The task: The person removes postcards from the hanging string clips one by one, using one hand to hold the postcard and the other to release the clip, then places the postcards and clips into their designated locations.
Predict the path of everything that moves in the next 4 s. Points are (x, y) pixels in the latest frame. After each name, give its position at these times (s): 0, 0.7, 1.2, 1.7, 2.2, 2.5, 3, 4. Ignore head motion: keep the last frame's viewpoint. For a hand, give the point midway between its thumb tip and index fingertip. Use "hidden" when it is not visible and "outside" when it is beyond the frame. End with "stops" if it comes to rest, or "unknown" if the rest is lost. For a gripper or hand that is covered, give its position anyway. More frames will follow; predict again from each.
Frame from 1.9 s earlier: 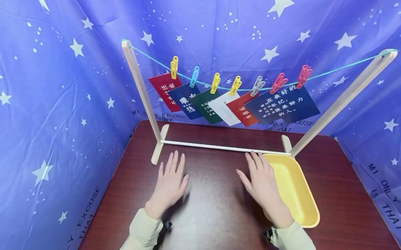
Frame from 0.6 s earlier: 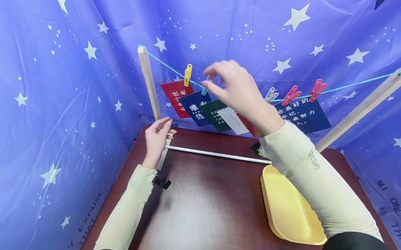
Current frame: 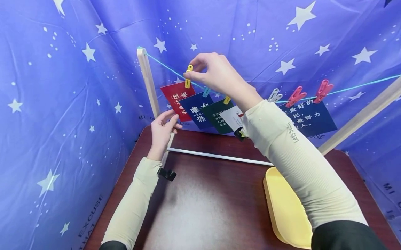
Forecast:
red postcard with white text: (179, 100) (177, 101) (175, 102) (171, 103) (167, 107) (164, 109) (164, 114) (184, 130)
yellow clothespin: (189, 76) (189, 77) (191, 75) (193, 72) (198, 70) (205, 70) (225, 72) (251, 102)
left hand: (181, 113) (179, 116) (176, 116) (171, 118) (165, 121) (163, 124) (163, 129) (179, 147)
right hand: (192, 71) (194, 71) (197, 68) (201, 64) (207, 62) (215, 62) (237, 63) (260, 99)

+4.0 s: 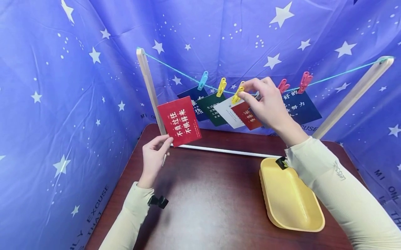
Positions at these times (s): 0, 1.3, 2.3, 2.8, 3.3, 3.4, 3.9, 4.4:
red postcard with white text: (179, 122) (201, 142) (215, 159) (216, 168) (217, 176) (216, 177) (216, 181) (215, 183)
yellow clothespin: (238, 94) (254, 127) (264, 150) (267, 158) (272, 167) (273, 169) (275, 177) (275, 188)
left hand: (176, 138) (194, 156) (208, 170) (210, 177) (211, 183) (211, 184) (211, 188) (209, 190)
right hand: (246, 91) (261, 125) (269, 148) (273, 157) (277, 167) (278, 168) (279, 172) (279, 185)

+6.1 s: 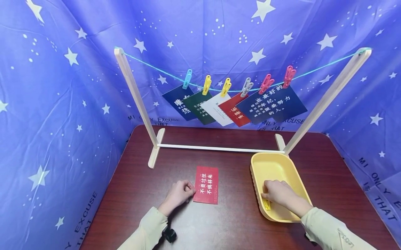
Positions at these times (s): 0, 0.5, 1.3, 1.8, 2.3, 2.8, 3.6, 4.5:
left hand: (199, 192) (198, 193) (197, 193) (195, 185) (193, 173) (190, 158) (182, 129) (184, 115)
right hand: (269, 196) (269, 195) (269, 193) (269, 183) (265, 164) (249, 147) (214, 102) (196, 72)

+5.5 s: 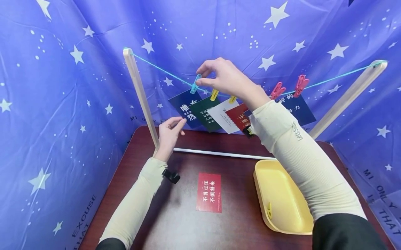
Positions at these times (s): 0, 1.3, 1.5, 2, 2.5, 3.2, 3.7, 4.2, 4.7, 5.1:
blue postcard with four large white characters: (187, 108) (187, 107) (185, 107) (182, 109) (179, 110) (174, 113) (172, 116) (175, 122) (179, 130) (183, 136)
light blue clothespin: (196, 84) (199, 83) (200, 81) (202, 81) (205, 81) (219, 85) (236, 95) (248, 112) (259, 130) (268, 142)
left hand: (190, 119) (187, 120) (186, 121) (182, 122) (178, 122) (172, 126) (171, 130) (173, 135) (175, 142) (178, 148)
right hand: (202, 78) (207, 73) (208, 71) (211, 71) (214, 72) (229, 78) (247, 90) (260, 108) (271, 127) (279, 141)

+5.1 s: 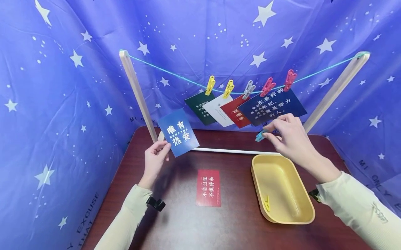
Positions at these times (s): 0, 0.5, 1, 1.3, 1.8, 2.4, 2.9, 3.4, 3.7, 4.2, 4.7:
blue postcard with four large white characters: (179, 133) (186, 143) (194, 154) (197, 160) (202, 169) (205, 177) (207, 181) (208, 183) stops
light blue clothespin: (261, 136) (265, 150) (270, 162) (272, 168) (274, 180) (274, 188) (276, 195) (275, 197) (276, 197) (277, 198) (277, 200)
left hand: (175, 144) (182, 153) (188, 163) (191, 167) (196, 174) (200, 181) (202, 185) (203, 187) (204, 189) (202, 190) (201, 191)
right hand: (271, 134) (274, 148) (277, 159) (278, 165) (278, 174) (278, 183) (279, 189) (279, 190) (279, 190) stops

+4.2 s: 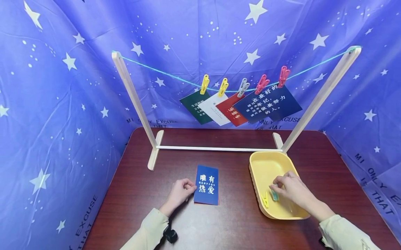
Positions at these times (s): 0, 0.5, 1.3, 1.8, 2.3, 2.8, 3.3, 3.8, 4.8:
light blue clothespin: (274, 195) (275, 197) (274, 198) (274, 198) (275, 199) (275, 199) (276, 201) (277, 204) (277, 205)

